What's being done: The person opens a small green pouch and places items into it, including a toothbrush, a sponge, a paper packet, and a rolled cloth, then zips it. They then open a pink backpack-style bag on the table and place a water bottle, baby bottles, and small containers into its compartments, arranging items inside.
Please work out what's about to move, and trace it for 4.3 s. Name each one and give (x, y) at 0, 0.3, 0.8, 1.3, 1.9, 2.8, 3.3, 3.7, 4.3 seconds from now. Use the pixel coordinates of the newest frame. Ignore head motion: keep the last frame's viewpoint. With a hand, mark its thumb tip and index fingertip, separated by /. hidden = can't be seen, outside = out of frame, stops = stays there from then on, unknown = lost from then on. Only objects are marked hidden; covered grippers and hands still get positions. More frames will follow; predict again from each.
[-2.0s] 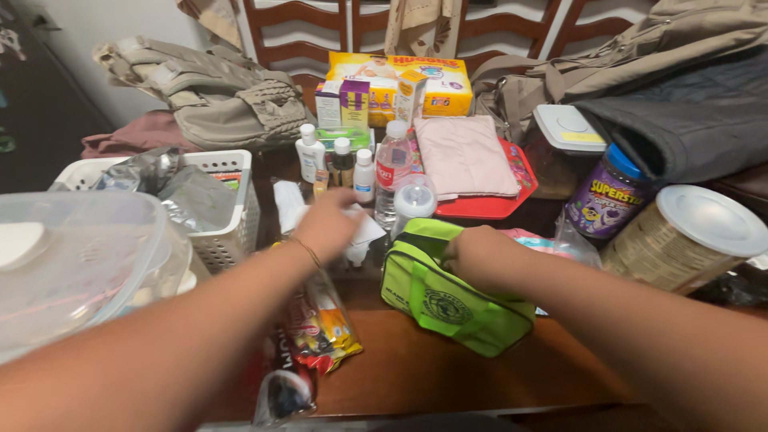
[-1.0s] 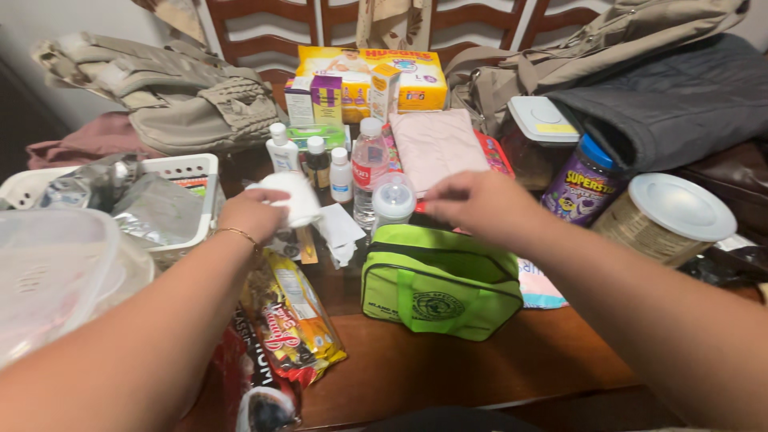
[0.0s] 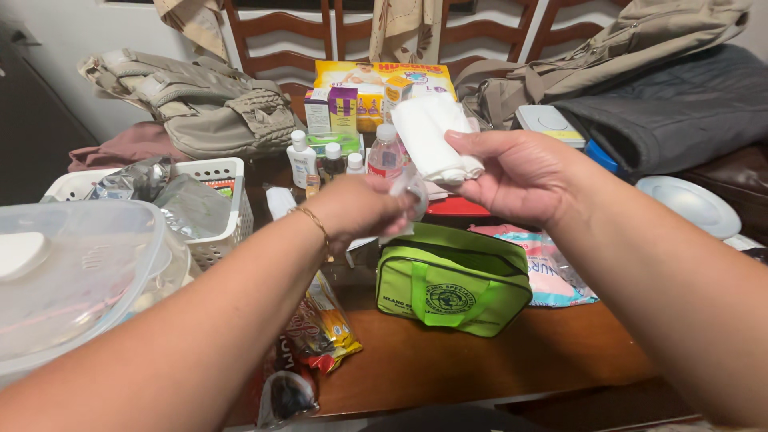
folded white tissue wad: (434, 142) (434, 163) (465, 145) (456, 184) (473, 190) hidden hidden hidden hidden
toothbrush in yellow packaging: (312, 188) (312, 188) (312, 188) (312, 188) (312, 188) (312, 188) (312, 188) (322, 200) (316, 206)
left hand: (415, 199)/(419, 202) (426, 172)/(424, 157) (440, 219)/(437, 201) (436, 183)/(447, 177) (419, 275)/(419, 236) (421, 300)/(424, 235) (422, 257)/(417, 248) (331, 228)/(319, 225) (322, 253)/(311, 249)
right hand: (456, 136)/(435, 134) (453, 158)/(429, 151) (484, 143)/(459, 145) (480, 177)/(452, 181) (488, 190)/(468, 191) (426, 298)/(416, 292) (434, 279)/(437, 274) (448, 231)/(455, 247) (484, 217)/(483, 232)

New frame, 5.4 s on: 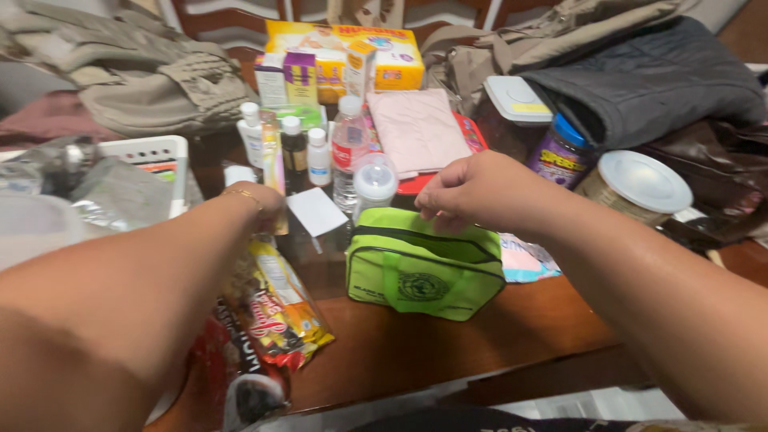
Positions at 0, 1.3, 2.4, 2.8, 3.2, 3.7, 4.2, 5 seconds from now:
toothbrush in yellow packaging: (274, 174) (404, 159) (419, 242) (412, 249) (409, 249) hidden hidden hidden
white paper packet: (317, 211) (317, 211) (317, 211) (317, 211) (317, 211) (317, 211) (317, 204) (339, 129)
slim dark pen: (317, 244) (317, 244) (317, 244) (317, 244) (317, 244) (317, 244) (317, 244) (342, 196)
left hand: (282, 217)/(277, 218) (338, 121)/(342, 122) (397, 273)/(385, 217) (401, 276)/(391, 218) (401, 278)/(394, 220) (305, 196)/(298, 204) (313, 227)/(295, 230) (336, 169)/(341, 170)
right hand: (428, 199)/(424, 212) (466, 189)/(449, 185) (458, 257)/(455, 235) (469, 262)/(443, 254) (446, 254)/(449, 254) (442, 222)/(447, 216) (460, 195)/(466, 200) (415, 166)/(410, 168)

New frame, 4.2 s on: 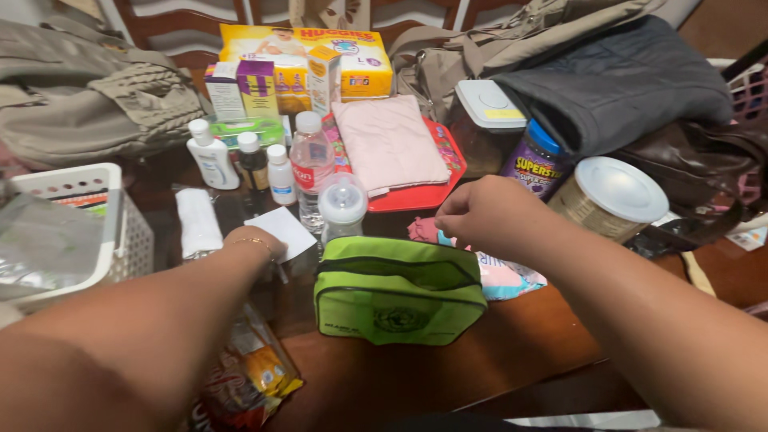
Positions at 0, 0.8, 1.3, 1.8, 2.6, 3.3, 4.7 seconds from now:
white paper packet: (282, 232) (266, 196) (397, 200) (420, 287) (377, 303) hidden hidden
slim dark pen: (282, 272) (304, 230) (347, 206) (357, 227) (360, 238) (372, 193) hidden
left hand: (284, 248)/(265, 251) (297, 198)/(304, 196) (369, 247)/(339, 239) (363, 293)/(362, 242) (365, 307)/(369, 252) (330, 194)/(329, 186) (204, 237)/(199, 238)
right hand: (438, 224)/(445, 228) (384, 200)/(379, 198) (431, 195)/(427, 193) (451, 261)/(452, 249) (420, 292)/(412, 272) (428, 177)/(422, 180) (425, 272)/(424, 270)

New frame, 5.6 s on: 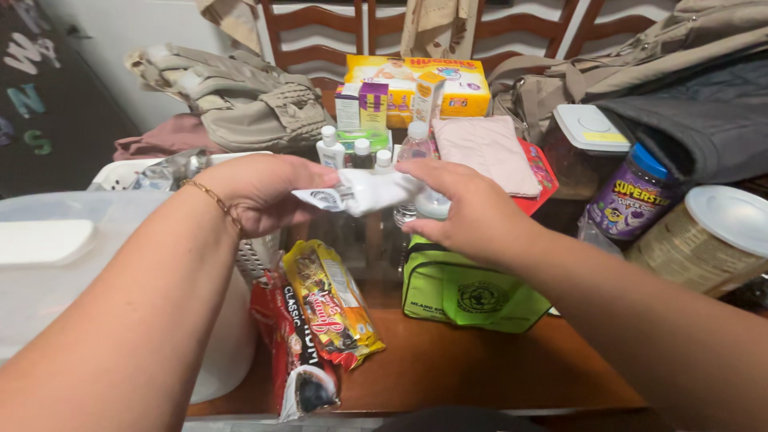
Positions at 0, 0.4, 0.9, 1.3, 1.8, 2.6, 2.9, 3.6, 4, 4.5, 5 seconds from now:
green zippered pouch: (474, 286) (474, 286) (474, 286) (474, 286) (474, 286) (474, 286) (474, 286) (489, 280) (486, 279) (481, 288) (471, 287)
rolled white cloth in clear wrapper: (366, 191) (382, 177) (458, 172) (468, 170) (470, 194) (473, 212) (489, 203) (568, 181) (567, 199) (467, 257) hidden
left hand: (332, 177)/(345, 181) (348, 156)/(364, 154) (435, 163)/(445, 163) (460, 194)/(465, 180) (453, 205)/(465, 199) (421, 216)/(439, 210) (431, 205)/(442, 194) (459, 238)/(441, 230) (447, 264)/(442, 233) (443, 276)/(439, 237) (442, 280)/(438, 236)
right hand: (408, 227)/(397, 166) (430, 206)/(416, 178) (465, 172)/(445, 174) (467, 184)/(448, 184) (487, 169)/(479, 173) (534, 141)/(528, 142) (539, 140)/(525, 147) (576, 165)/(570, 157) (550, 183)/(545, 168) (491, 262)/(482, 256) (453, 283)/(448, 275)

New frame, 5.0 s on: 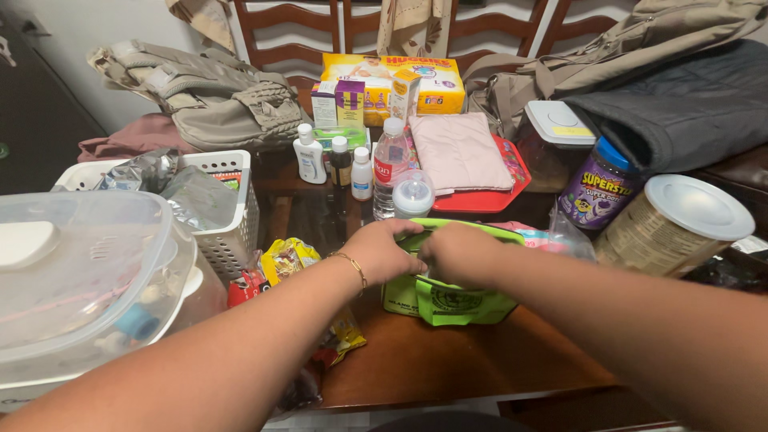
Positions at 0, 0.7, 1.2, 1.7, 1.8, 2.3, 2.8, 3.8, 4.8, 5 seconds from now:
left hand: (422, 274)/(418, 232) (404, 253)/(388, 252) (385, 255)/(380, 269) (388, 279)/(384, 285) (391, 284)/(387, 290) (391, 283)/(385, 288) (392, 271)/(386, 273) (413, 261)/(407, 249) (376, 262)/(367, 253) (382, 248)/(374, 243)
right hand: (433, 276)/(429, 269) (473, 258)/(480, 267) (460, 261)/(459, 255) (417, 275)/(415, 259) (405, 287)/(401, 261) (401, 284)/(393, 271) (397, 279)/(390, 261) (413, 246)/(424, 241) (486, 227)/(500, 237) (488, 229)/(496, 238)

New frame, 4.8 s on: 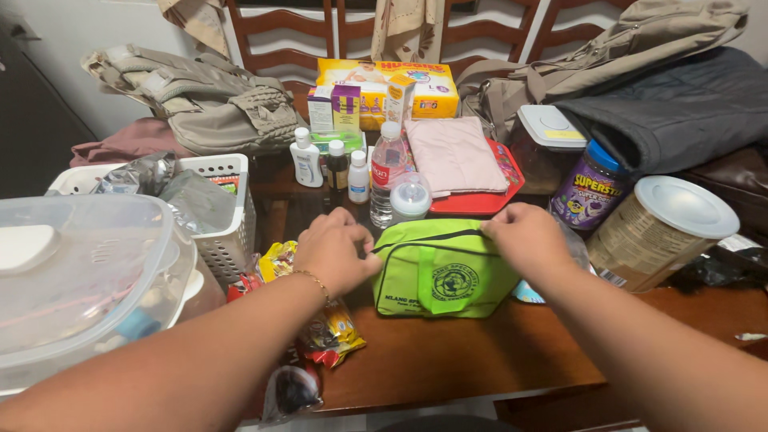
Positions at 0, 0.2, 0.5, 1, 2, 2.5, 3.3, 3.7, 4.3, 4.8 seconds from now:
green zippered pouch: (445, 269) (447, 265) (448, 270) (439, 272) (416, 267) (419, 264) (467, 289) stops
pink and blue wipes pack with clear plastic: (552, 270) (552, 270) (552, 270) (552, 270) (552, 270) (552, 270) (552, 270) (552, 270) (536, 250) (524, 236)
left hand: (375, 261)/(366, 253) (380, 248)/(372, 243) (450, 240)/(443, 231) (445, 245)/(437, 239) (328, 185)/(333, 223) (342, 188)/(369, 237) (426, 186)/(441, 211) (454, 213)/(453, 227) (446, 244)/(441, 248) (447, 246)/(440, 251)
right hand: (482, 226)/(495, 236) (484, 228)/(492, 237) (472, 224)/(478, 233) (473, 233)/(477, 241) (507, 218)/(494, 235) (486, 194)/(452, 239) (530, 266)/(512, 298) (512, 296)/(511, 334) (586, 243)/(561, 252) (564, 240)/(552, 246)

